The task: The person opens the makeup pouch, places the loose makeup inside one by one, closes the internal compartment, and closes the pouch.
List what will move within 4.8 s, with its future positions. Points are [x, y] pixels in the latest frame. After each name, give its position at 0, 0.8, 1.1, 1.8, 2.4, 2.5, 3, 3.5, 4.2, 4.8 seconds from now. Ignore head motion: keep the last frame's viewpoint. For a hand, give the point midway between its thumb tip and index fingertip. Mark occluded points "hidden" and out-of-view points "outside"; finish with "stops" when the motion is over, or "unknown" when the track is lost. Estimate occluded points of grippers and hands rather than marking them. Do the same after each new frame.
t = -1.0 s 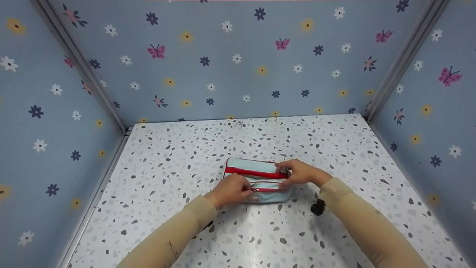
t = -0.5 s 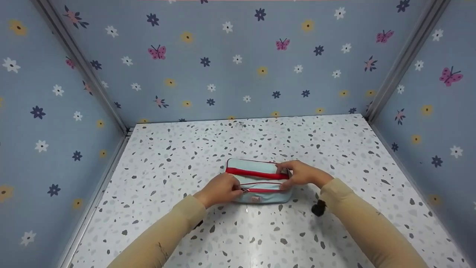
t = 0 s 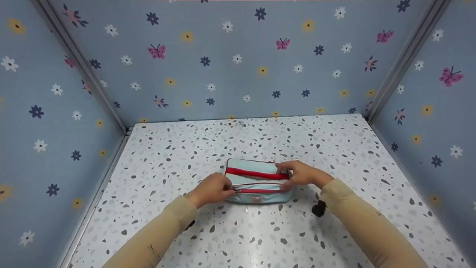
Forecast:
left hand: [227, 190] [212, 184] [210, 180] [211, 174] [212, 176] [212, 176] [213, 176] [211, 177] [213, 174] [216, 169]
right hand: [273, 178] [273, 179] [274, 179] [273, 180] [256, 178] [252, 178] [239, 179] [241, 183] [244, 183] [246, 184]

